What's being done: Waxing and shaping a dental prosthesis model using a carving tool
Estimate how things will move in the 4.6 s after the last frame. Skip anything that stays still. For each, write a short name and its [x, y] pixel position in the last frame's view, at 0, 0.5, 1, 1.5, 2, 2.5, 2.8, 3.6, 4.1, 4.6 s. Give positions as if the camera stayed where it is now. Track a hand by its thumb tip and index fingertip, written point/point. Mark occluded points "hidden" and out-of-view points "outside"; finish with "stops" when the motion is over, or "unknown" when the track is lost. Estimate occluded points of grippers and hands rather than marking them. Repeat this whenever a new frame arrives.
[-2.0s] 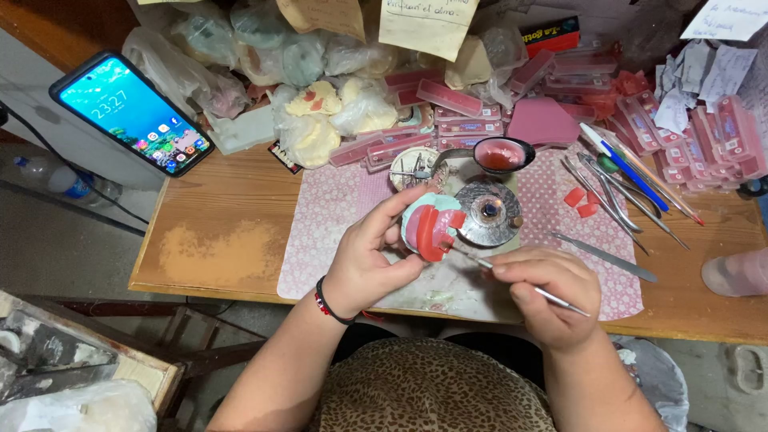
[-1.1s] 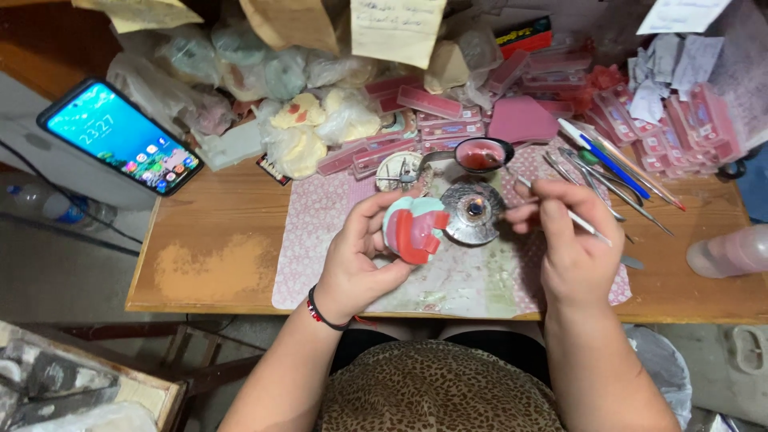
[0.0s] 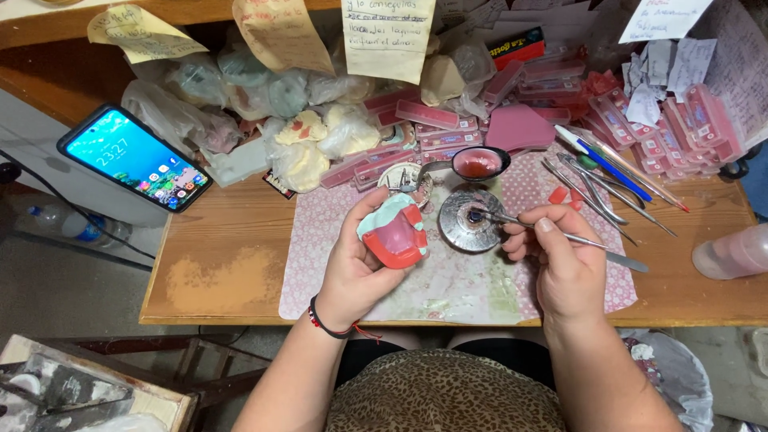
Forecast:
left hand: [414, 263]/[381, 192] [405, 260]/[368, 202] [412, 254]/[376, 189] [404, 257]/[369, 195] [407, 255]/[375, 194] [408, 254]/[374, 191] [407, 255]/[375, 191] [404, 252]/[374, 190] [404, 253]/[376, 190] [405, 258]/[380, 193]

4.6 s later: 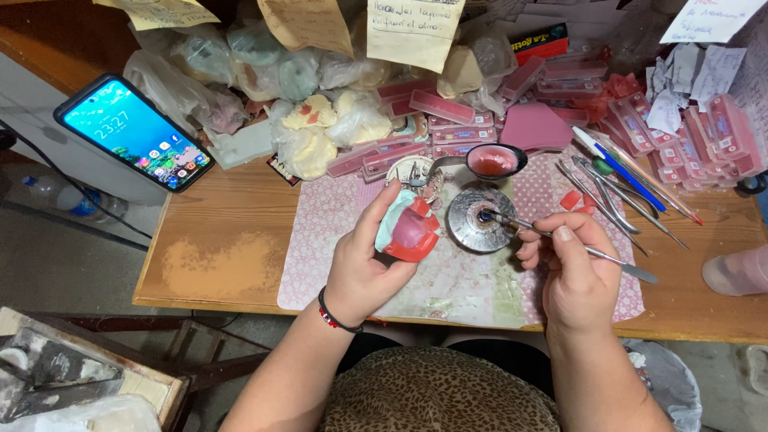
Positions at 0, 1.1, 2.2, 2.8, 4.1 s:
metal wax carving tool: [552, 238] [494, 270] [492, 276] stops
left hand: [414, 254]/[394, 186] [412, 252]/[404, 197] [410, 254]/[404, 199] stops
right hand: [558, 231]/[540, 227] [500, 282]/[478, 269] [493, 284]/[473, 272] stops

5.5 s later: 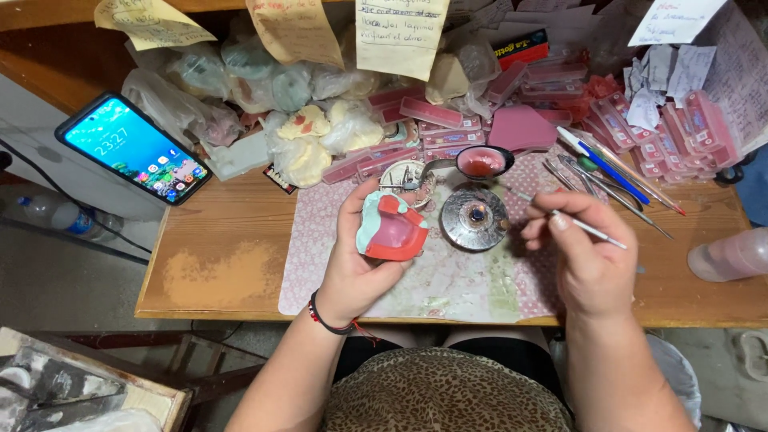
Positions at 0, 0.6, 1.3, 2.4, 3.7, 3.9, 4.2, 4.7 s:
teal dental model with red wax: [391, 227] [395, 230] [404, 231] [409, 238] [419, 256] stops
metal wax carving tool: [562, 216] [541, 232] [540, 234] [541, 235] [505, 262] [504, 262] [503, 264] [499, 271]
left hand: [414, 259]/[377, 185] [415, 256]/[378, 189] [405, 257]/[393, 197] [407, 265]/[402, 205] [411, 280]/[417, 226] [411, 279]/[416, 224] [409, 278]/[416, 225] [412, 272]/[415, 226]
right hand: [551, 217]/[544, 201] [538, 229]/[525, 220] [540, 229]/[525, 223] [541, 231]/[526, 225] [506, 267]/[489, 263] [507, 268]/[489, 263] [506, 268]/[490, 265] [505, 274]/[486, 270]

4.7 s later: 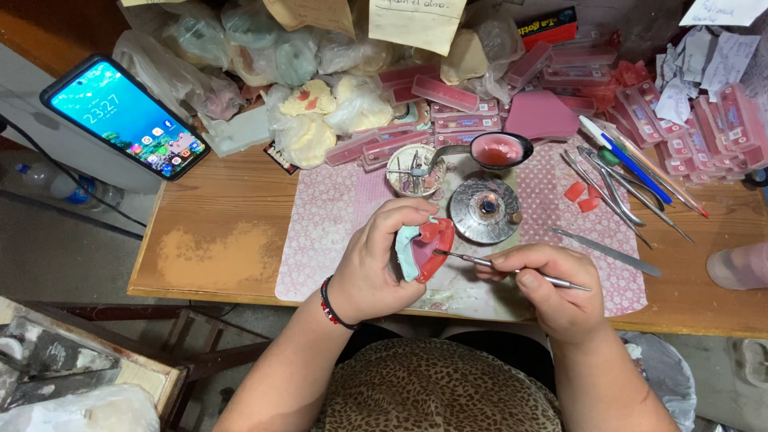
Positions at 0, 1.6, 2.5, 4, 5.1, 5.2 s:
teal dental model with red wax: [425, 248] [420, 242] [402, 227] [414, 225] stops
metal wax carving tool: [512, 270] [508, 277] [557, 233] stops
left hand: [418, 266]/[425, 218] [438, 249]/[417, 226] [413, 248]/[392, 194] [416, 251]/[406, 201] [417, 249]/[413, 206] [418, 249]/[413, 206]
right hand: [519, 274]/[498, 268] [509, 285]/[491, 272] [556, 229]/[545, 220] stops

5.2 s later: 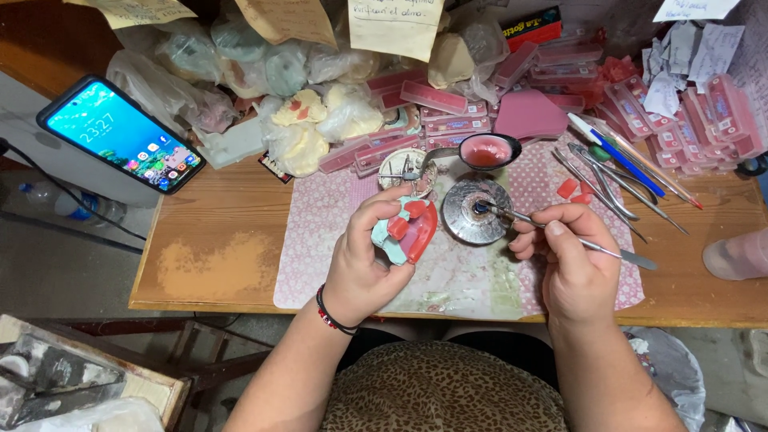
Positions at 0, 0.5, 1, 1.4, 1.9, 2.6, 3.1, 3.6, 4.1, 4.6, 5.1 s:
teal dental model with red wax: [404, 230] [413, 235] [413, 236] [411, 237] [411, 236] [417, 234] [418, 239] [409, 233] [425, 218] [425, 194] [426, 195]
metal wax carving tool: [551, 232] [502, 259] [494, 260] [494, 266] [491, 273] [482, 255] [469, 255] [541, 247] [545, 230] [561, 184] [557, 186]
left hand: [409, 251]/[400, 209] [414, 251]/[409, 217] [413, 251]/[410, 220] [413, 252]/[409, 221] [413, 251]/[407, 222] [426, 263]/[406, 198] [425, 273]/[419, 208] [421, 258]/[405, 209] [415, 242]/[425, 193] [431, 219]/[423, 169] [422, 213]/[425, 172]
right hand: [549, 226]/[538, 217] [504, 267]/[489, 256] [495, 269]/[479, 259] [490, 274]/[475, 265] [488, 280]/[472, 270] [457, 289]/[459, 265] [422, 269]/[447, 256] [520, 241]/[516, 219] [546, 227]/[538, 217] [572, 178]/[556, 176] [579, 186]/[558, 182]

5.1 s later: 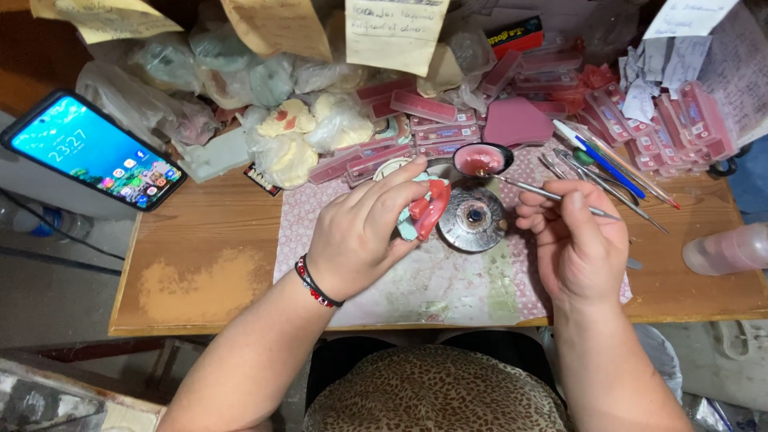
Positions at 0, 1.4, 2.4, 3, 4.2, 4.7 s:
metal wax carving tool: [550, 194] [547, 193] [502, 247] [506, 260] [544, 226] [542, 225]
left hand: [419, 226]/[423, 187] [430, 236]/[422, 188] [431, 234]/[423, 189] [435, 236]/[422, 187] [427, 233]/[414, 182] [427, 230]/[415, 181]
right hand: [571, 195]/[550, 190] [555, 186]/[541, 182] [510, 256]/[498, 243] [510, 264]/[498, 248] [543, 222]/[536, 217] [542, 223]/[535, 216]

